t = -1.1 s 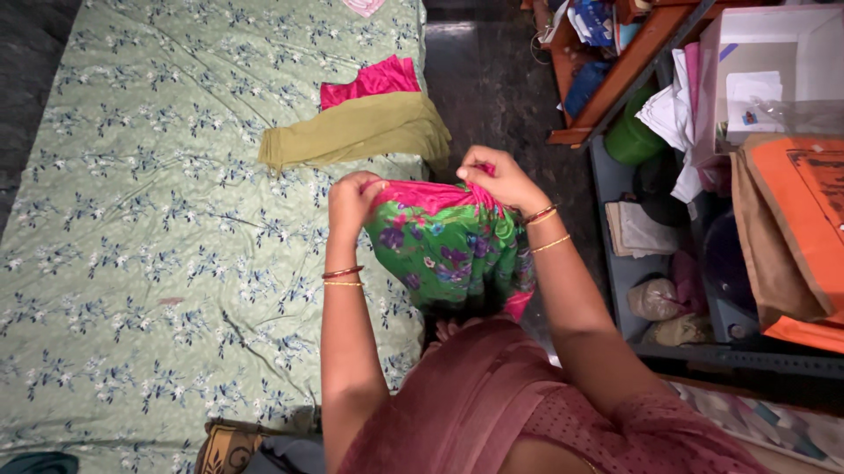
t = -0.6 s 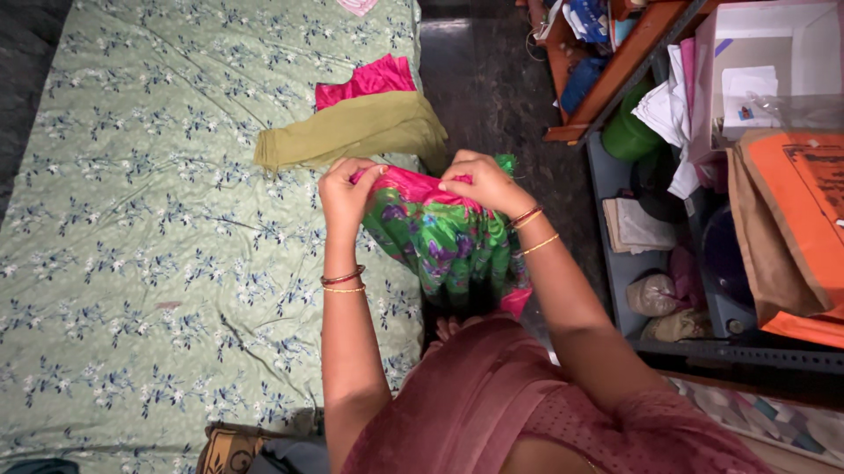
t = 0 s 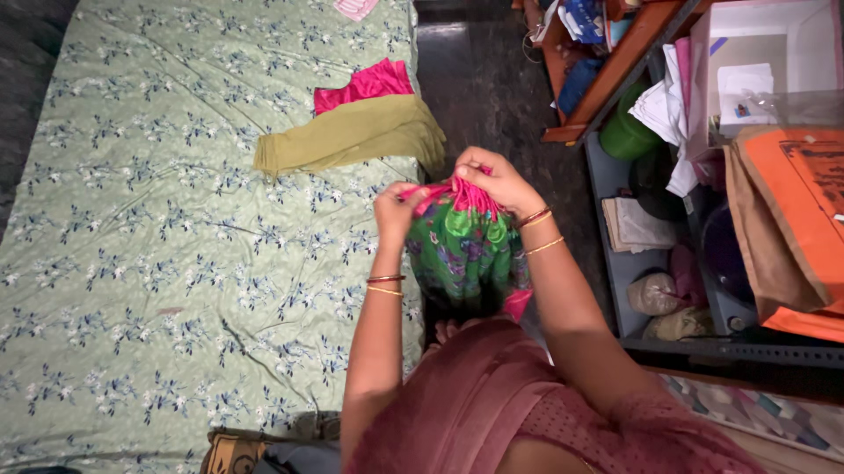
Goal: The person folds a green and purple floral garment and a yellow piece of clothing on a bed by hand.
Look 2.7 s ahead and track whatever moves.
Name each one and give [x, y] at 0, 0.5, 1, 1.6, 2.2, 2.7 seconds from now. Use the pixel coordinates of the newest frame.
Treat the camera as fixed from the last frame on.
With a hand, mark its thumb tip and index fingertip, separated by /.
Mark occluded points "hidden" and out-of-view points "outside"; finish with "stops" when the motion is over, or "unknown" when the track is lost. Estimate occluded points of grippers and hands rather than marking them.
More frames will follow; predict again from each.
green and purple floral garment with pink trim: [464, 245] [456, 234] [455, 238] [448, 205] [469, 176] [464, 164]
left hand: [425, 191]/[421, 192] [412, 172]/[411, 163] [420, 170]/[417, 151] [458, 199]/[433, 141] [495, 209]/[490, 162] [501, 224]/[485, 167]
right hand: [458, 171]/[457, 176] [434, 179]/[427, 149] [432, 176]/[435, 174] [431, 88]/[428, 104] [480, 6]/[463, 30] outside/[449, 21]

